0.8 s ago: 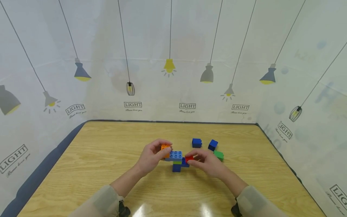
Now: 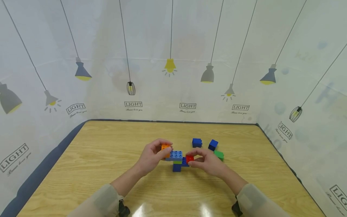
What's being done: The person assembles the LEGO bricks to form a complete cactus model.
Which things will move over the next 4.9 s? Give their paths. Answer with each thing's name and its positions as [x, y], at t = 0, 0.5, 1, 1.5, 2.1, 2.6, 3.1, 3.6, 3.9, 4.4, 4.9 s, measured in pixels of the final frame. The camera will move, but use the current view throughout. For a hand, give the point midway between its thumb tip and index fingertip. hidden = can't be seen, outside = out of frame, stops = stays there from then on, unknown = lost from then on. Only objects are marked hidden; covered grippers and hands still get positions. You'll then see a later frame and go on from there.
green LEGO brick: [220, 156] [220, 156] [220, 156] [220, 156] [220, 156] [218, 156] [218, 156] [218, 156] [216, 156] [209, 154] [203, 155]
right hand: [188, 156] [187, 157] [187, 157] [189, 156] [215, 150] [218, 153] [217, 153] [216, 154] [215, 152] [208, 151] [200, 150]

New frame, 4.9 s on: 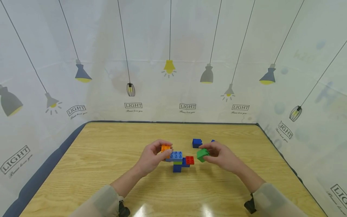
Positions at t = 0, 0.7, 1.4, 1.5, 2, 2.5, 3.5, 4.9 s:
green LEGO brick: [203, 155] [196, 155] stops
right hand: [200, 150] [193, 152] [191, 151] [191, 151] [192, 151] [192, 152] [193, 152] [214, 141]

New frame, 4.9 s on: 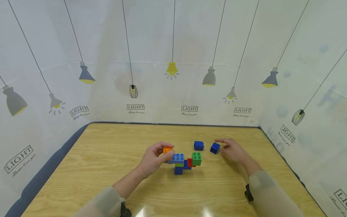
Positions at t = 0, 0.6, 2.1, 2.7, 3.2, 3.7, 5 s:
dark blue LEGO brick: [215, 148] [217, 150] [190, 148] [182, 151] stops
right hand: [216, 143] [214, 147] [189, 144] [180, 148] stops

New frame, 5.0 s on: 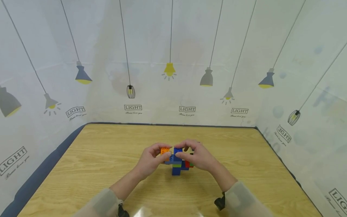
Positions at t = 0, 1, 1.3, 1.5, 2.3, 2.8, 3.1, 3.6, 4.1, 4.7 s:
dark blue LEGO brick: hidden [196, 146] [196, 146] [196, 146] [197, 147] [201, 144] [203, 142] [201, 141] [192, 144] [181, 146]
right hand: [176, 149] [202, 141] [201, 142] [200, 142] [198, 144] [201, 142] [203, 139] [200, 138] [191, 139] [180, 143]

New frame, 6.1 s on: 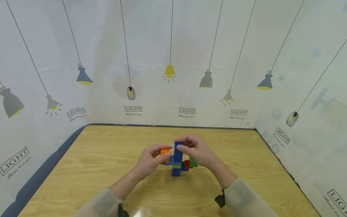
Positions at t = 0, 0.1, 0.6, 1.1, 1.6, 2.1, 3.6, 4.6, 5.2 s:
LEGO cactus model: [176, 165] [176, 165] [176, 165] [176, 165] [176, 165] [176, 165] [177, 160] [179, 156] [179, 156]
green LEGO brick: [194, 163] [194, 163] [194, 163] [193, 163] [193, 163] [194, 161] [194, 156] stops
dark blue LEGO brick: [178, 158] [178, 158] [178, 158] [177, 158] [178, 158] [178, 157] [177, 151] [179, 146] [179, 147]
dark blue LEGO brick: [179, 148] [179, 148] [179, 148] [179, 148] [179, 148] [179, 148] [178, 140] [179, 136] [179, 140]
right hand: [177, 143] [178, 143] [178, 143] [177, 143] [178, 143] [183, 140] [192, 156] [192, 151] [191, 152]

